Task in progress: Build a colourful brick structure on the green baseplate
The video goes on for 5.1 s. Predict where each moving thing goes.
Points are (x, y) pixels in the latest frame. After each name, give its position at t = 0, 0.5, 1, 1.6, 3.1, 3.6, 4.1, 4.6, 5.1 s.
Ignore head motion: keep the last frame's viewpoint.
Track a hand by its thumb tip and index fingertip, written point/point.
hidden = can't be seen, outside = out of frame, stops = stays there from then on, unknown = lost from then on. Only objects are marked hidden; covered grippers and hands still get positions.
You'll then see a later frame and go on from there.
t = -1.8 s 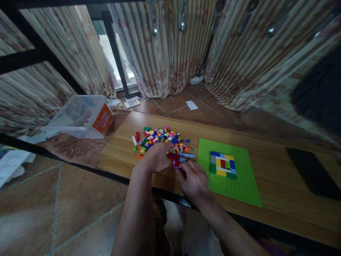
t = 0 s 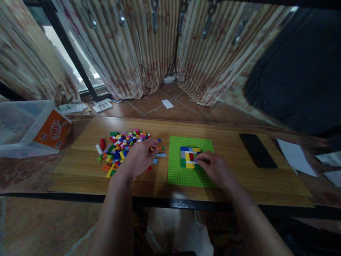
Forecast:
left hand: (158, 149)/(162, 146) (159, 150)/(162, 148) (159, 151)/(162, 149) (180, 163)/(184, 162) (191, 169)/(193, 162) (189, 165)/(190, 160) (188, 165)/(190, 160) (191, 167)/(194, 159) (190, 171)/(192, 163)
right hand: (198, 160)/(195, 161) (198, 160)/(195, 162) (198, 160)/(195, 163) (197, 160)/(194, 162) (197, 159)/(195, 161) (194, 160)/(192, 161) (192, 160)/(190, 160) (203, 155)/(199, 153) (200, 155)/(196, 155)

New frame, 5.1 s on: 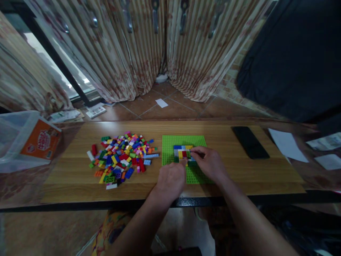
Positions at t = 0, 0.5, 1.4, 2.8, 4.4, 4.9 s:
left hand: (183, 169)/(185, 161) (181, 167)/(186, 159) (184, 162)/(181, 151) (182, 164)/(186, 154) (181, 165)/(185, 152) (185, 160)/(190, 149)
right hand: (192, 153)/(189, 153) (195, 149)/(193, 149) (191, 155)/(187, 154) (191, 149)/(190, 150) (193, 147)/(193, 148) (177, 153)/(175, 154)

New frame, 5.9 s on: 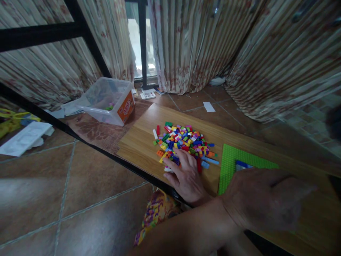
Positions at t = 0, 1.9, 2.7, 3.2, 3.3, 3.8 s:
small yellow brick: hidden (249, 174) (256, 175) stops
left hand: (296, 197)/(311, 188) (263, 162)/(276, 161) (246, 176)/(249, 178) stops
right hand: (167, 172)/(165, 160) (252, 164)/(248, 156) (262, 181)/(254, 178) (261, 180)/(253, 179) (260, 180)/(253, 179) (269, 179)/(263, 176)

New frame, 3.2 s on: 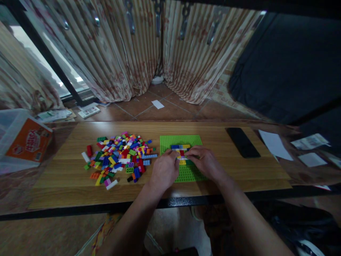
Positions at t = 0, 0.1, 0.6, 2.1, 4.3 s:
left hand: (177, 160)/(179, 158) (177, 160)/(179, 159) (178, 161)/(180, 159) (181, 164)/(185, 160) (158, 150)/(168, 141)
right hand: (187, 156)/(183, 158) (187, 157)/(183, 158) (192, 152)/(190, 152) (190, 155)/(188, 155) (130, 183)/(129, 161)

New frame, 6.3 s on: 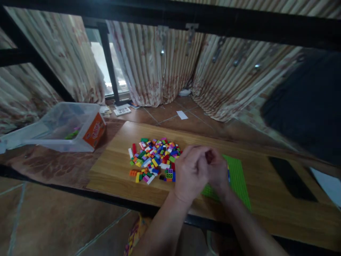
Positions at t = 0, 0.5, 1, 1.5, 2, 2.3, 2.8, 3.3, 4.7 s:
dark blue brick: hidden (245, 162) (238, 167) (234, 168) hidden hidden hidden hidden hidden
left hand: (203, 156)/(213, 151) (214, 171)/(213, 159) (221, 182)/(220, 159) (218, 183)/(217, 159) (215, 178)/(217, 161) (215, 181)/(218, 163) stops
right hand: (203, 155)/(205, 149) (244, 165)/(243, 158) (240, 172)/(233, 162) (234, 172)/(229, 163) (246, 166)/(244, 164) (235, 167)/(232, 167) (232, 168)/(230, 168) (232, 169)/(231, 169) (237, 161)/(234, 167)

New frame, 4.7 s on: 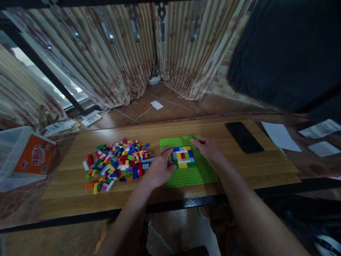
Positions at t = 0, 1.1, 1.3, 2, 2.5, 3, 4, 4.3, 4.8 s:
dark blue brick: hidden (156, 160) (152, 164) (150, 167) stops
light blue brick: (146, 166) (146, 166) (146, 166) (140, 157) (170, 150) (174, 149) stops
left hand: (173, 165)/(176, 150) (129, 158)/(136, 155) (135, 164)/(143, 162) (140, 160)/(142, 159) (168, 153)/(173, 149) (172, 152)/(177, 147) (171, 148)/(171, 141) stops
right hand: (191, 140)/(192, 146) (158, 163)/(156, 161) (154, 168)/(154, 168) (156, 167)/(153, 168) (186, 144)/(183, 143) (182, 146)/(179, 144) (176, 148)/(174, 149) stops

